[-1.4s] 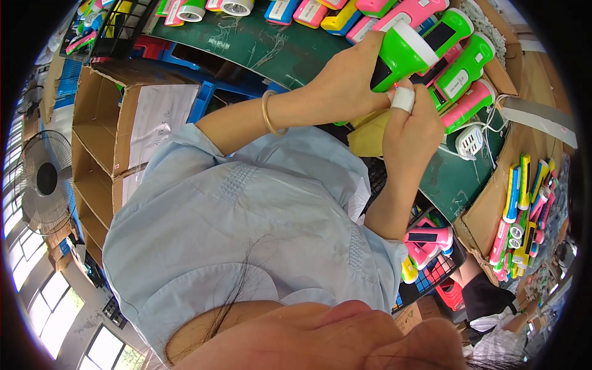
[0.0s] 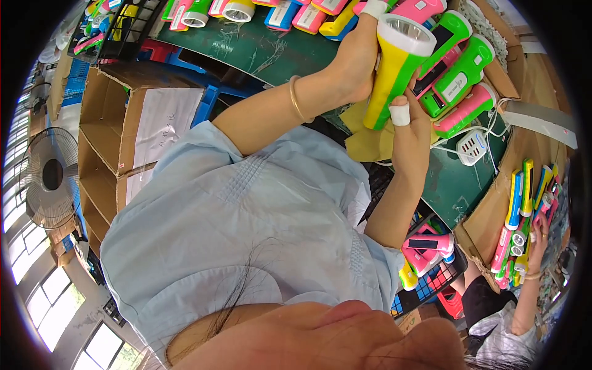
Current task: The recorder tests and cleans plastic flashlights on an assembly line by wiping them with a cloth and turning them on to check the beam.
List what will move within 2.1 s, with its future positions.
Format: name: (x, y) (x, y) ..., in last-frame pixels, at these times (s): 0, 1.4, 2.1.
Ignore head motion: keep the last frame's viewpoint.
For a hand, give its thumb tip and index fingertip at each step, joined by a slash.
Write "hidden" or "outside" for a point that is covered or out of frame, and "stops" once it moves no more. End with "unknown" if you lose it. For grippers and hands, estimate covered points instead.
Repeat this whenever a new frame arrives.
green and yellow flashlight: (393, 69) (525, 143) (525, 143)
green and pink flashlight: hidden outside (403, 142)
right hand: (391, 93)/(394, 78) (490, 150)/(491, 131) (458, 138)/(449, 124)

